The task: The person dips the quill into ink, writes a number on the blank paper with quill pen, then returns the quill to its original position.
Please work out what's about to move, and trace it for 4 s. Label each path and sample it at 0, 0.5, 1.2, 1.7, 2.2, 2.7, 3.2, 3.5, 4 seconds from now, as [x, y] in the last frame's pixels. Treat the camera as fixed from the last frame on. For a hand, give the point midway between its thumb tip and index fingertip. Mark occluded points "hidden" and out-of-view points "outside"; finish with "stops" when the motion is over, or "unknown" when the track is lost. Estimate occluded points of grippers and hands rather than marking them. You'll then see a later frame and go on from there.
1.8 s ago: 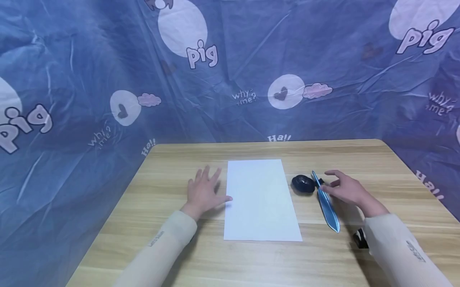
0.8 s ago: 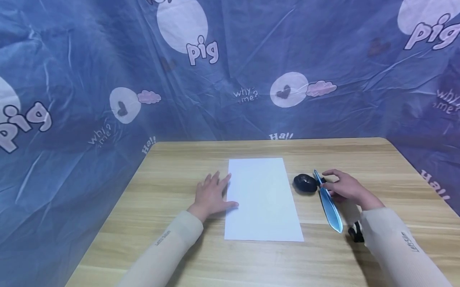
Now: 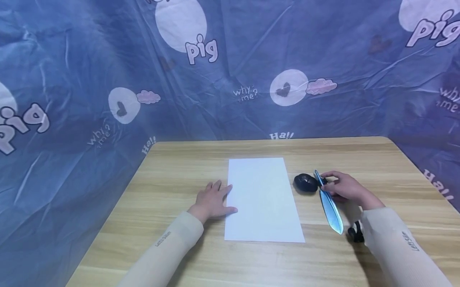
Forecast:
blue feather quill pen: [328, 205] [331, 204] [328, 197] [333, 196] [330, 195] [329, 185] [353, 171] stops
right hand: [328, 184] [330, 183] [331, 175] [328, 176] [332, 174] [329, 173] [331, 169] [334, 169] [333, 173]

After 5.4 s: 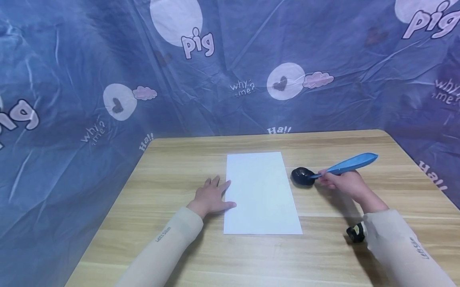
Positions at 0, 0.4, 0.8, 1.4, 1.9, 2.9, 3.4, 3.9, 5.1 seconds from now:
blue feather quill pen: [346, 166] [348, 162] [344, 160] [326, 158] [307, 156] [288, 157] [284, 159] stops
right hand: [330, 174] [330, 168] [325, 165] [308, 163] [292, 162] [275, 164] [274, 167] [273, 168] [272, 174]

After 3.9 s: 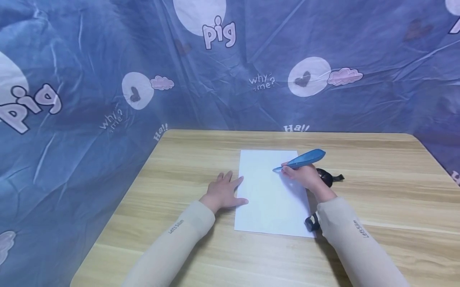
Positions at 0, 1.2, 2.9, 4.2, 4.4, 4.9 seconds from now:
blue feather quill pen: [301, 160] [302, 163] [316, 173] [318, 167] [317, 166] [315, 161]
right hand: [290, 167] [289, 174] [304, 186] [304, 178] [304, 176] [302, 171]

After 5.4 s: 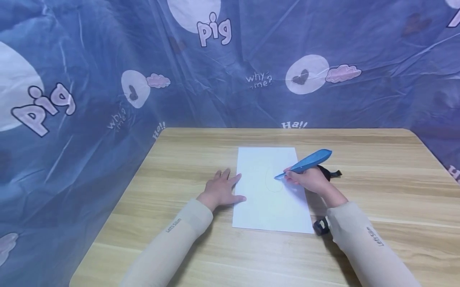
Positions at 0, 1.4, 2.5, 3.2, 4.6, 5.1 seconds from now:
blue feather quill pen: [306, 163] [298, 166] [300, 164] [317, 156] [349, 161] [362, 161]
right hand: [293, 173] [285, 177] [286, 175] [296, 161] [327, 159] [340, 159]

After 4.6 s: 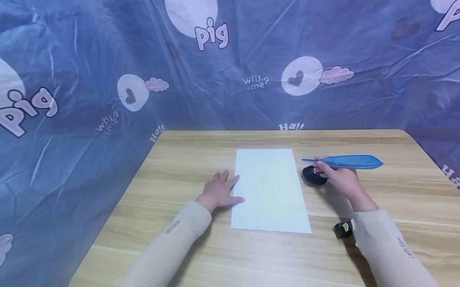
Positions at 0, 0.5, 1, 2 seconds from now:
blue feather quill pen: [345, 162] [357, 162] [359, 168] hidden
right hand: [324, 160] [336, 160] [342, 166] unknown

